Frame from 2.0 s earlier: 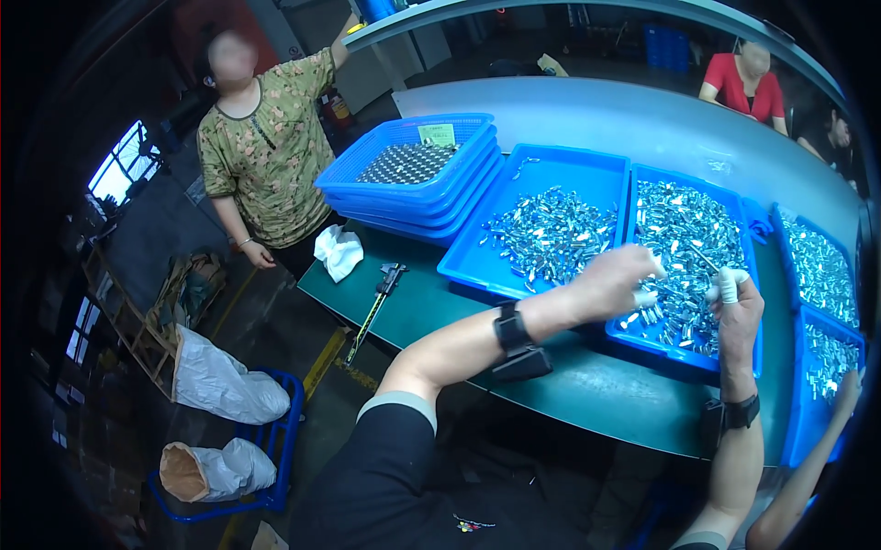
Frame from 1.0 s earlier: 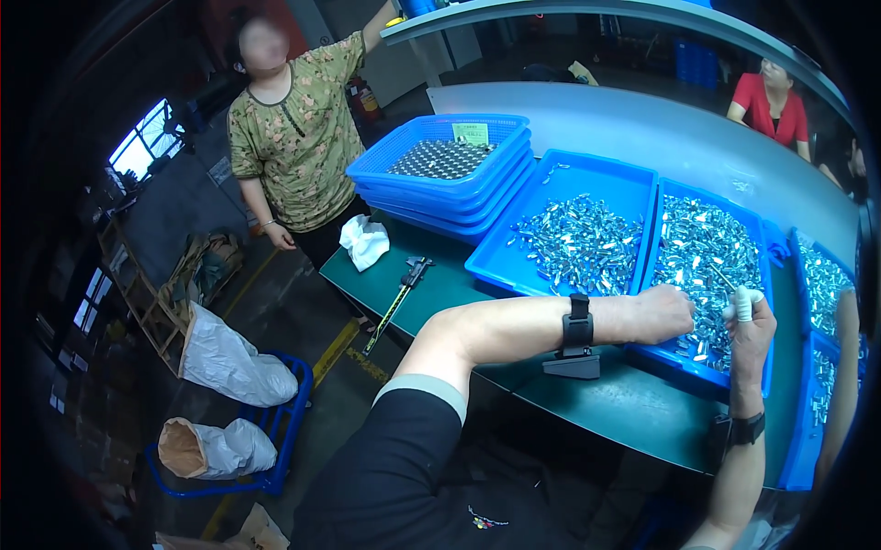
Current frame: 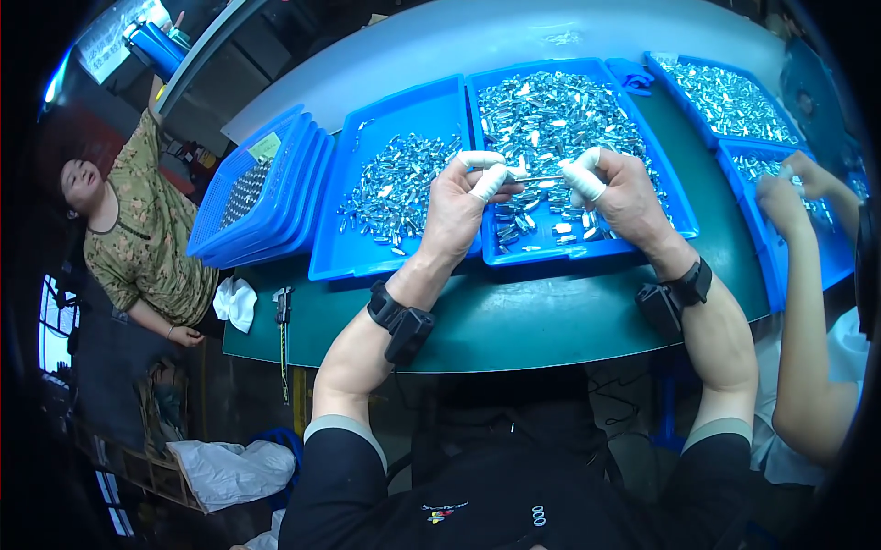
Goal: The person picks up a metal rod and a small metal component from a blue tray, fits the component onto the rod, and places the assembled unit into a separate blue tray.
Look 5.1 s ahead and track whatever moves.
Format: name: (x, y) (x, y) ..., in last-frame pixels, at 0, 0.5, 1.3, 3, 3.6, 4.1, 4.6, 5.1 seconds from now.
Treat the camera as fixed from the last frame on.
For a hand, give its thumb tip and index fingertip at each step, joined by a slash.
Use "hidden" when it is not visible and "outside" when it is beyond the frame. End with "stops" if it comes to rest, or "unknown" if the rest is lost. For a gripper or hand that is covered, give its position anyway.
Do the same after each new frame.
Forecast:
thin metal rod: (540, 177) (542, 173) (546, 184) (545, 150) (532, 172) (542, 181) (550, 164) (540, 156)
small silver metal component: (511, 177) (518, 178) (535, 189) hidden hidden hidden hidden hidden
small silver metal component: hidden hidden hidden (519, 190) (502, 173) (532, 184) (473, 169) hidden
left hand: (500, 170)/(502, 161) (522, 199)/(516, 179) (530, 209)/(530, 187) (516, 198)/(518, 188) (499, 181)/(499, 168) (528, 194)/(528, 178) (463, 182)/(460, 167) (515, 226)/(521, 213)
right hand: (565, 169)/(572, 187) (566, 166)/(575, 183) (555, 185)/(566, 196) (568, 149)/(570, 170) (558, 173)/(564, 182) (554, 181)/(564, 202) (564, 159)/(569, 176) (565, 150)/(567, 168)

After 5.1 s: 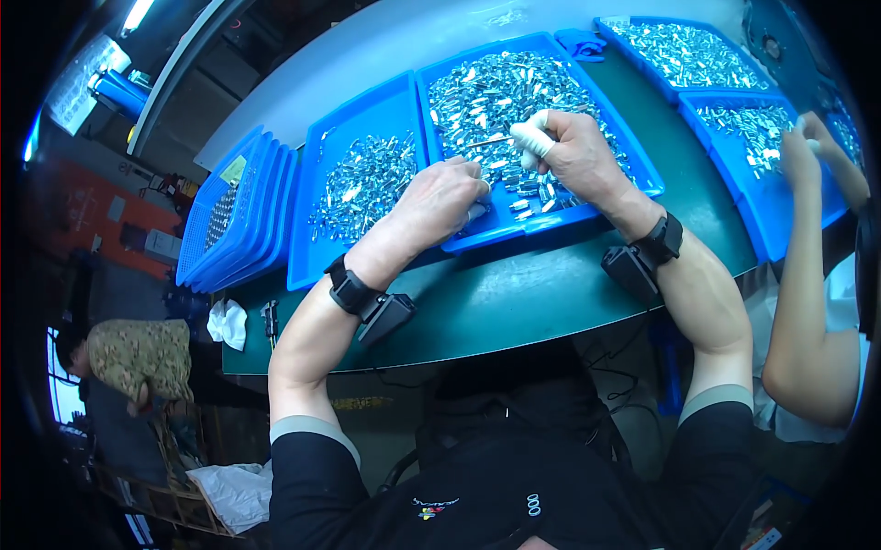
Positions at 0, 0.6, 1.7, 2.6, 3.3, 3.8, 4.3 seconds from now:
thin metal rod: (490, 140) (489, 165) (486, 145) (486, 139) (489, 152) (500, 139) (506, 152)
small silver metal component: hidden hidden hidden hidden (455, 143) (474, 149) (488, 162)
left hand: (477, 211)/(482, 197) (468, 183)/(462, 170) (404, 178)/(398, 159) (476, 217)/(468, 203) (452, 145)/(457, 135) (462, 154)/(467, 142) (487, 172)/(485, 161)
right hand: (513, 130)/(520, 147) (507, 154)/(516, 161) (510, 133)/(520, 157) (509, 130)/(519, 153) (508, 139)/(523, 161) (517, 124)/(526, 147) (517, 131)/(527, 157)

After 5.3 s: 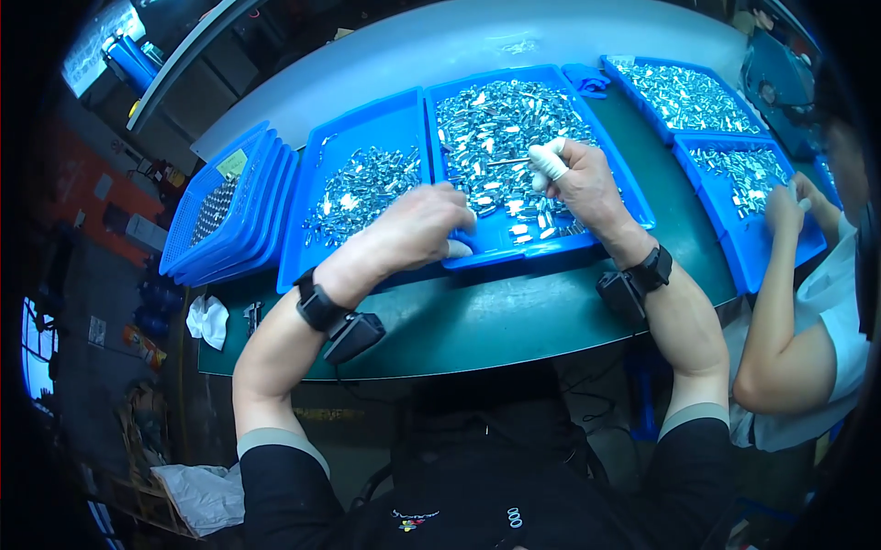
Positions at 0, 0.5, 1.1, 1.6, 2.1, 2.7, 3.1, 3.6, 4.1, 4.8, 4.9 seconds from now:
thin metal rod: (509, 161) (500, 161) (490, 187) (498, 182) (493, 190) (499, 156) (496, 156) (495, 153) (491, 167) (493, 183) (490, 175)
small silver metal component: hidden hidden (464, 178) (481, 186) (484, 193) hidden hidden hidden hidden hidden hidden
small silver metal component: hidden hidden hidden hidden hidden hidden hidden hidden (456, 161) (481, 183) (466, 178)
left hand: (462, 249)/(466, 228) (463, 250)/(463, 237) (454, 173)/(461, 165) (473, 187)/(473, 180) (482, 201)/(479, 191) (457, 227)/(459, 212) (464, 232)/(460, 217) (471, 202)/(462, 190) (449, 163)/(451, 149) (473, 188)/(473, 174) (456, 183)/(455, 169)
right hand: (530, 151)/(533, 171) (521, 153)/(523, 172) (511, 173)/(519, 192) (515, 168)/(522, 191) (509, 190)/(510, 204) (522, 154)/(525, 174) (519, 154)/(523, 173) (518, 153)/(524, 174) (515, 167)/(521, 184) (508, 180)/(510, 197) (512, 171)/(513, 191)

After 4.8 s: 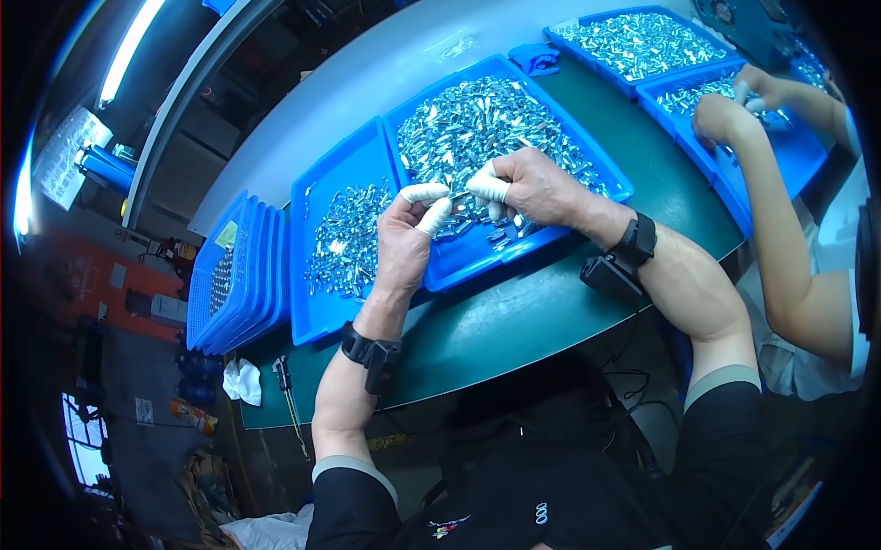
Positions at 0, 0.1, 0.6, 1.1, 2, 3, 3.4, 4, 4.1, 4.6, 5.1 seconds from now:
thin metal rod: (460, 194) (454, 187) (458, 155) (458, 156) (461, 154) (465, 169) (475, 163) (464, 177) (462, 174) (454, 191) (463, 159)
small silver metal component: hidden hidden hidden hidden hidden (442, 172) (460, 168) (454, 180) (452, 179) hidden hidden
left hand: (443, 203)/(440, 190) (426, 203)/(422, 190) (490, 248)/(487, 225) (486, 247)/(487, 226) (486, 237)/(472, 232) (432, 169)/(450, 159) (452, 175)/(466, 166) (450, 181)/(467, 184) (449, 179)/(465, 186) (448, 198)/(449, 206) (372, 209)/(358, 205)
right hand: (472, 188)/(481, 203) (473, 178)/(483, 196) (480, 148)/(485, 170) (481, 150)/(487, 170) (481, 146)/(493, 171) (485, 161)/(489, 172) (490, 164)/(489, 174) (472, 175)/(476, 193) (471, 172)/(475, 191) (467, 185)/(477, 204) (484, 140)/(489, 170)

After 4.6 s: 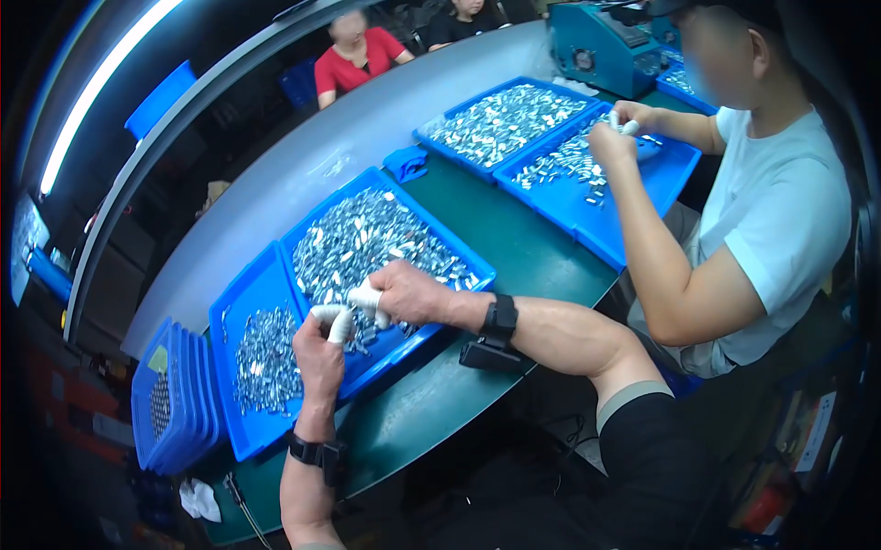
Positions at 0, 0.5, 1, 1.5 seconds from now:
thin metal rod: (347, 302) (349, 273) (353, 283) (352, 294)
left hand: (344, 309)/(346, 315) (282, 326)/(270, 323) (366, 349)/(354, 340) (364, 339)/(358, 331)
right hand: (356, 295)/(370, 310) (364, 254)/(373, 279) (363, 262)/(375, 285) (364, 277)/(377, 290)

